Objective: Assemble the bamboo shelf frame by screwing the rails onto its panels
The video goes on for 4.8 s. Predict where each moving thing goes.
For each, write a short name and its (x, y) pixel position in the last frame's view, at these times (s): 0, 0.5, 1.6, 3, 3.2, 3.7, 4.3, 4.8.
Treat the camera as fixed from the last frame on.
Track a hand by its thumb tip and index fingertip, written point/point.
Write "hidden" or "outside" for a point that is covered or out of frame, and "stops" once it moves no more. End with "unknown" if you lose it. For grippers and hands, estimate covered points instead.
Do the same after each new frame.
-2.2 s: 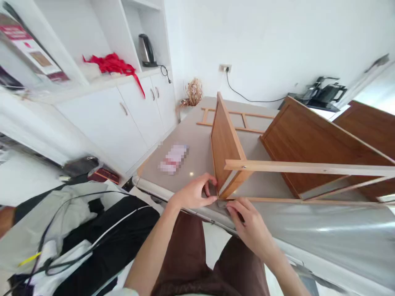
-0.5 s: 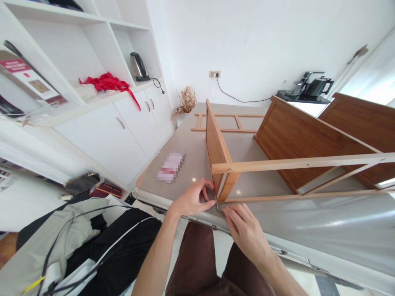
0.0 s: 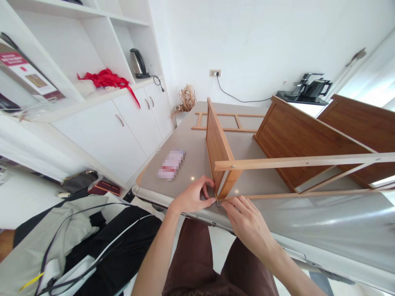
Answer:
right hand: (229, 208)/(222, 209) (228, 211)/(221, 210) (227, 214)/(216, 210) (221, 206)/(219, 206) (220, 206)/(217, 207) (221, 208)/(217, 211) (221, 208)/(217, 209) (219, 206)/(214, 207)

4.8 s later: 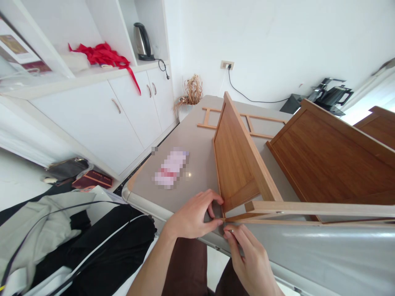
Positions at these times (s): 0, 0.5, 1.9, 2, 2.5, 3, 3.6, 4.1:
right hand: (230, 235)/(224, 235) (232, 233)/(229, 232) (234, 237)/(228, 241) (234, 238)/(228, 240) (233, 240)/(228, 241) (234, 237)/(228, 238) (235, 233)/(232, 236) (239, 234)/(234, 238)

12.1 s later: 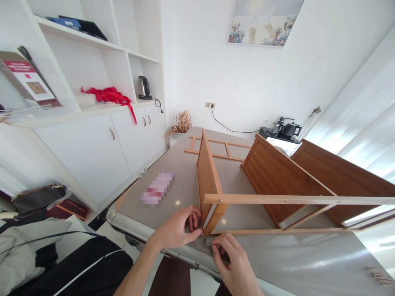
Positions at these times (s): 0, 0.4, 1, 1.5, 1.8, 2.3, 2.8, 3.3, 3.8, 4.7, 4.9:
small metal hex key: (209, 245) (207, 241) (205, 242) (203, 241) (203, 243) (202, 242) (201, 241) (199, 240) (201, 238) stops
right hand: (216, 247)/(212, 251) (216, 246)/(208, 245) (212, 246)/(206, 246) (211, 248)/(204, 245) (209, 250)/(203, 247) (209, 250)/(202, 246) (207, 247)/(201, 246) (206, 248)/(199, 248) (209, 248)/(202, 255) (210, 246)/(205, 247) (209, 245)/(204, 249)

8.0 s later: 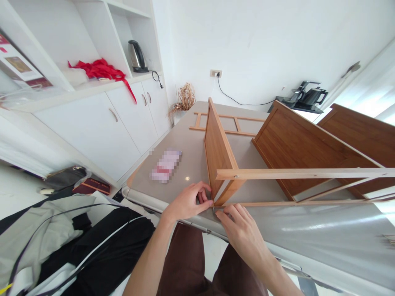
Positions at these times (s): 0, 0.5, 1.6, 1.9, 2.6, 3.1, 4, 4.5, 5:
left hand: (212, 203)/(211, 194) (213, 203)/(211, 194) (211, 203)/(210, 194) (211, 203)/(211, 194) (212, 203)/(211, 194) (212, 203)/(211, 194) (214, 205)/(212, 195) (211, 213)/(213, 197) (209, 212)/(213, 198)

